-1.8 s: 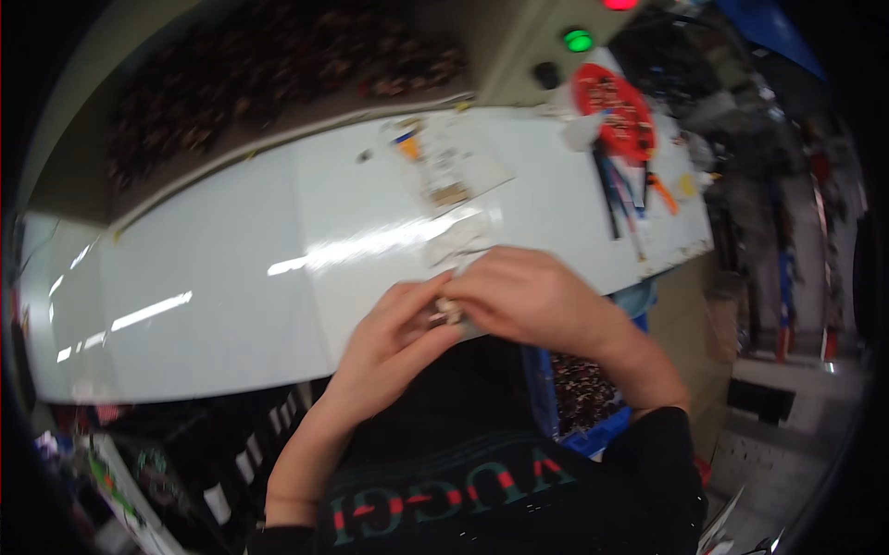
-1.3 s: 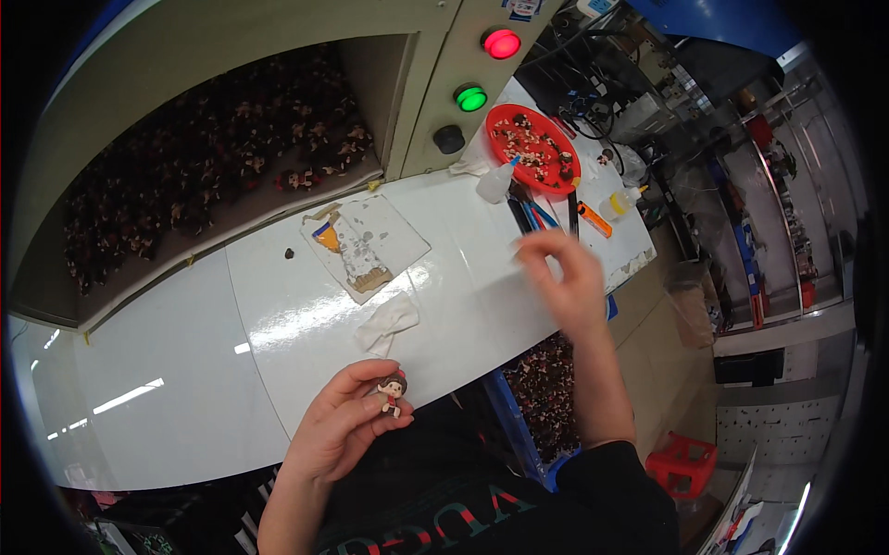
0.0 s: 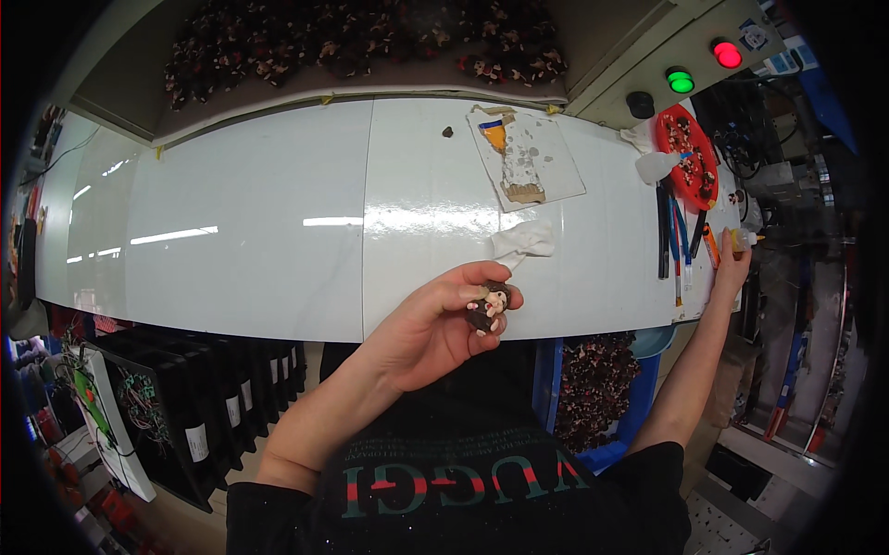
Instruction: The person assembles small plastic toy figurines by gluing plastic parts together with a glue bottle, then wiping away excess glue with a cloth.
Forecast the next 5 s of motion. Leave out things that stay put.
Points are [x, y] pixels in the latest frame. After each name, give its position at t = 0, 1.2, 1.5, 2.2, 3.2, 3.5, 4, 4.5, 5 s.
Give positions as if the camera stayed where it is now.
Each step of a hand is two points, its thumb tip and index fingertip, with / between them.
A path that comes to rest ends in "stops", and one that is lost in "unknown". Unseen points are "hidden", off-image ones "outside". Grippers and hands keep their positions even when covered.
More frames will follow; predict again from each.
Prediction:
small brown monkey figurine: [489, 308] [466, 310] [464, 311] [472, 312] [490, 300] [485, 302] [469, 310] [454, 308] [454, 313]
squeeze bottle with yellow band and nozzle: [739, 240] [582, 303] [581, 303] [585, 304] [741, 254] stops
small glue bottle with blue nozzle: [656, 166] [656, 166] [656, 166] [656, 166] [656, 166] [664, 168] [688, 210] [639, 295] [620, 304]
left hand: [470, 292]/[504, 272] [441, 291]/[482, 268] [439, 291]/[481, 268] [450, 298]/[482, 270] [493, 328]/[499, 267] [488, 337]/[482, 278] [471, 347]/[448, 295] [458, 353]/[440, 299] [458, 350]/[434, 298]
right hand: [727, 231]/[737, 234] [559, 336]/[571, 270] [559, 336]/[572, 270] [565, 337]/[580, 274] [745, 257]/[766, 269] [659, 173]/[685, 156] [648, 208]/[656, 191] [573, 318]/[595, 273] [562, 335]/[582, 283]

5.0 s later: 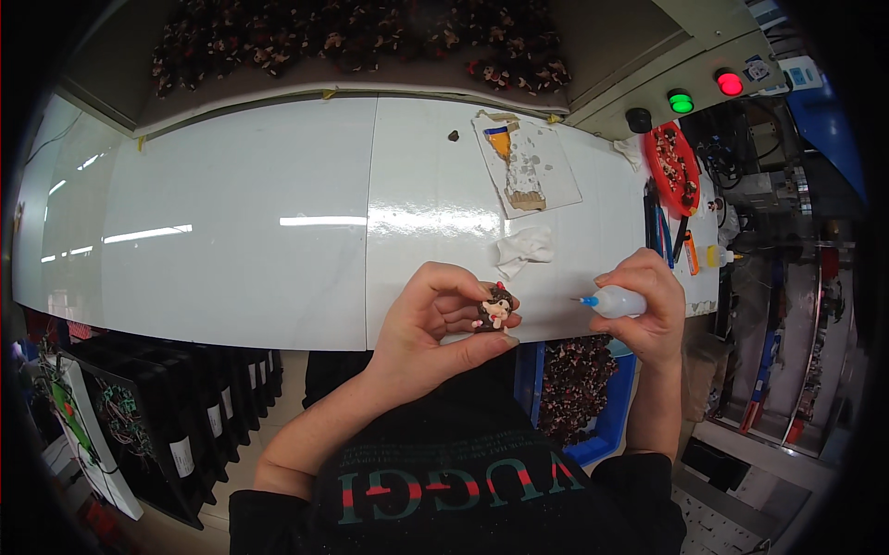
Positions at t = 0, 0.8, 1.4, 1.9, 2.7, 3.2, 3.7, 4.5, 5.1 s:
small brown monkey figurine: [496, 308] [494, 309] [493, 312] [490, 307] [499, 314] [510, 316] [497, 314] [511, 314] [513, 315]
small glue bottle with blue nozzle: [617, 301] [600, 305] [586, 308] [616, 290] [723, 236] [711, 228] [704, 225] stops
left hand: [498, 344]/[478, 294] [490, 344]/[473, 295] [489, 346]/[472, 297] [488, 339]/[469, 289] [495, 332]/[480, 288] [505, 336]/[492, 287] [493, 336]/[479, 288] [509, 344]/[491, 293] [522, 348]/[495, 276]

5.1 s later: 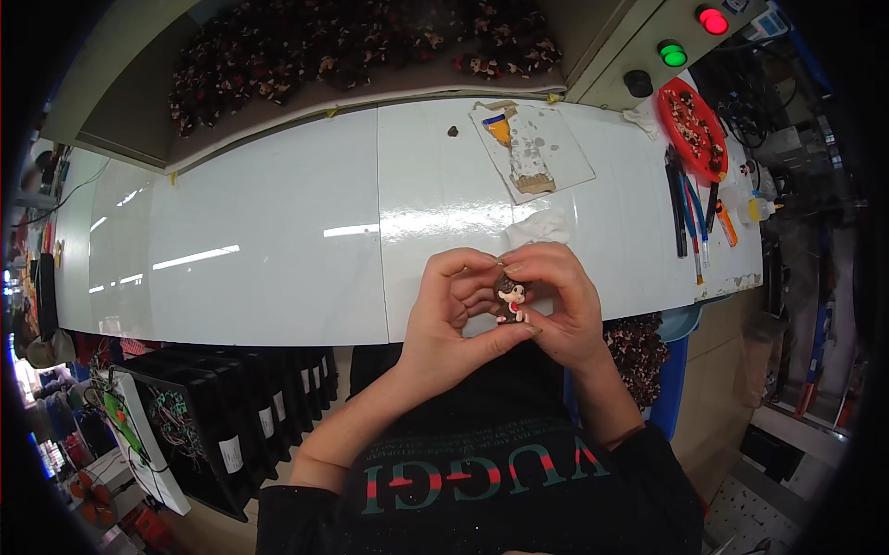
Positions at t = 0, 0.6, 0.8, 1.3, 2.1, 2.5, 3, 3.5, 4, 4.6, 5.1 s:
small brown monkey figurine: [513, 300] [509, 288] [508, 287] [513, 283] [509, 279] [503, 283] [524, 275] [543, 285] [550, 285] [512, 296] [516, 305]
squeeze bottle with yellow band and nozzle: [756, 210] [756, 210] [756, 210] [756, 210] [756, 210] [756, 210] [756, 210] [756, 210] [756, 210] [757, 208] [739, 262]
left hand: [524, 333]/[489, 262] [519, 326]/[505, 249] [515, 314]/[511, 238] [525, 311]/[515, 229] [525, 309]/[502, 228] [524, 322]/[500, 236] [531, 309]/[514, 230] [557, 310]/[554, 243] [562, 310]/[563, 246] [526, 327]/[517, 261] [531, 338]/[529, 278]
right hand: [507, 307]/[512, 269] [509, 296]/[520, 263] [515, 293]/[522, 259] [520, 292]/[518, 253] [520, 307]/[524, 270] [517, 313]/[528, 301] [535, 301]/[561, 284] [734, 244]/[745, 236] [793, 219]/[798, 227] [742, 201]/[746, 205] [713, 262]/[735, 233]

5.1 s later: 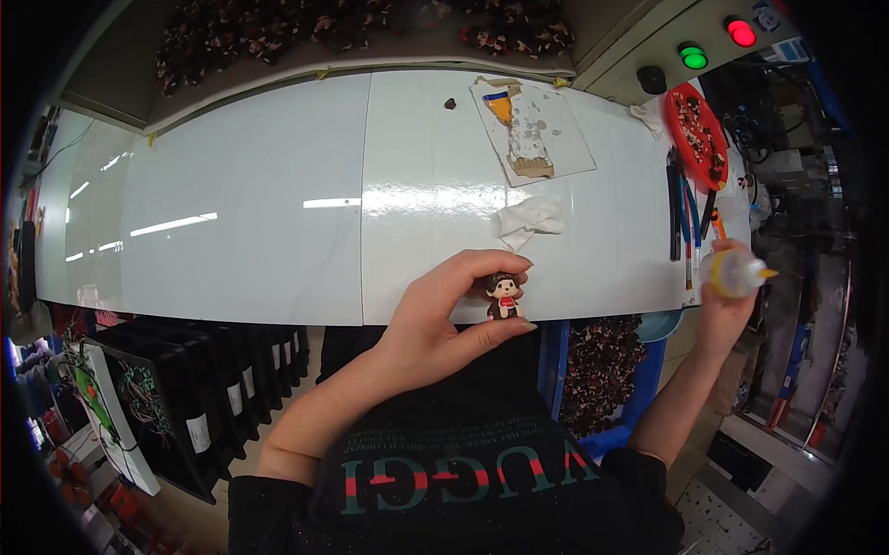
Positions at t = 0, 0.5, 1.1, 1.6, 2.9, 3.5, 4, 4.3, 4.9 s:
small brown monkey figurine: [504, 296] [498, 301] [480, 301] [481, 300] [523, 291] [508, 298] [505, 299] stops
squeeze bottle with yellow band and nozzle: [733, 273] [624, 307] [591, 304] [589, 302] [752, 231] stops
small glue bottle with blue nozzle: [731, 205] [731, 205] [731, 205] [731, 205] [731, 205] [689, 274] [619, 308] [611, 307] [604, 307]
left hand: [518, 333]/[522, 268] [514, 334]/[516, 275] [496, 334]/[497, 275] [499, 334]/[497, 272] [536, 316]/[536, 262] [521, 327]/[523, 269] stops
right hand: [711, 271]/[735, 244] [603, 334]/[626, 273] [583, 327]/[588, 273] [582, 324]/[589, 275] [733, 198]/[743, 208] [658, 270]/[682, 238] [581, 344]/[597, 287] [574, 342]/[589, 288] [570, 340]/[587, 289]

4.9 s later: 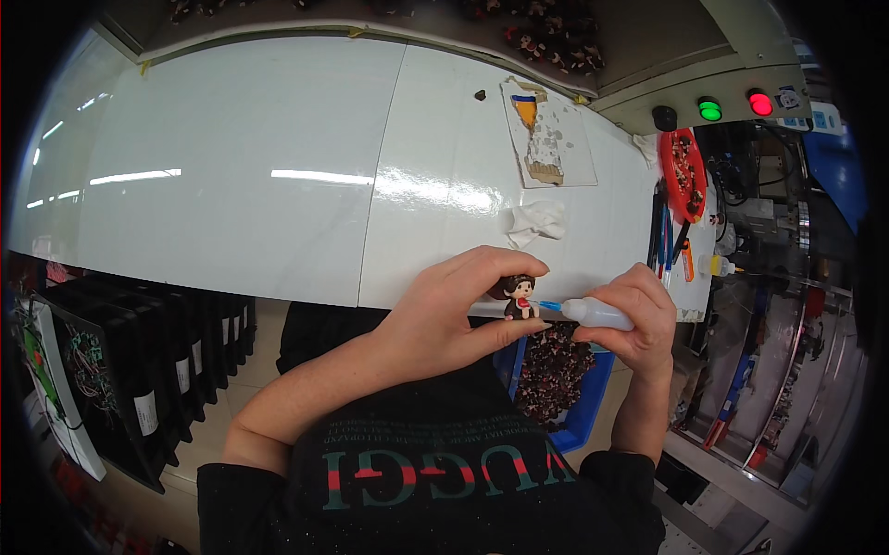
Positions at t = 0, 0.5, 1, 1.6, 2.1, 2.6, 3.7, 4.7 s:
small brown monkey figurine: [520, 295] [516, 295] [516, 295] [531, 295] [544, 287] [530, 284] [523, 275] [523, 274]
small glue bottle with blue nozzle: [597, 314] [596, 312] [705, 293] [751, 241] [716, 237] [705, 234] stops
right hand: [571, 341]/[596, 295] [569, 340]/[593, 293] [706, 311]/[692, 272] [748, 236]/[749, 231] [705, 223]/[719, 234] [541, 309]/[582, 286] [510, 286]/[538, 270] [509, 285]/[538, 269]

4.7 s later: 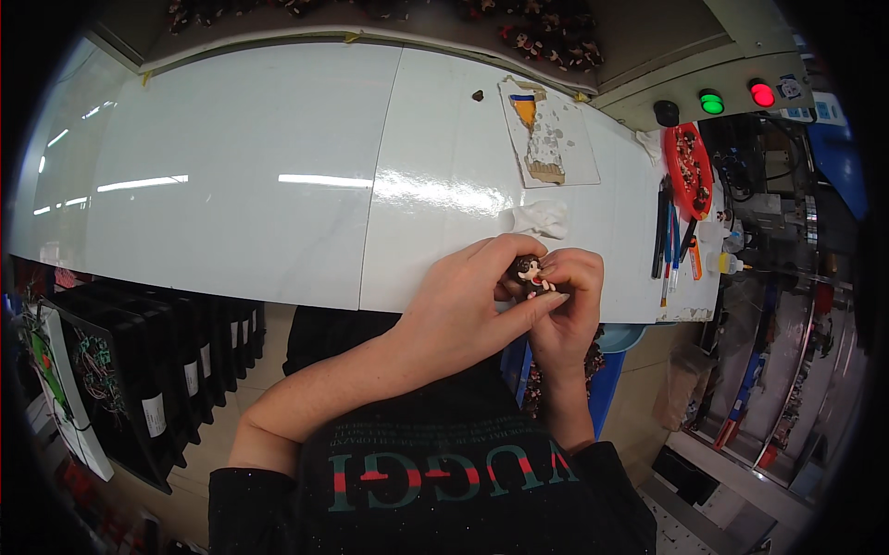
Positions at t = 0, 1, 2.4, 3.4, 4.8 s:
small brown monkey figurine: [531, 276] [551, 280] [550, 281] [569, 293] [564, 286]
left hand: [548, 304]/[538, 253] [541, 300]/[556, 252] [560, 313]/[563, 257] [575, 324]/[583, 263] [570, 308]/[577, 263]
right hand: [517, 286]/[546, 270] [533, 291]/[565, 271] [531, 293]/[564, 274] [554, 312]/[592, 289] [552, 298]/[584, 280]

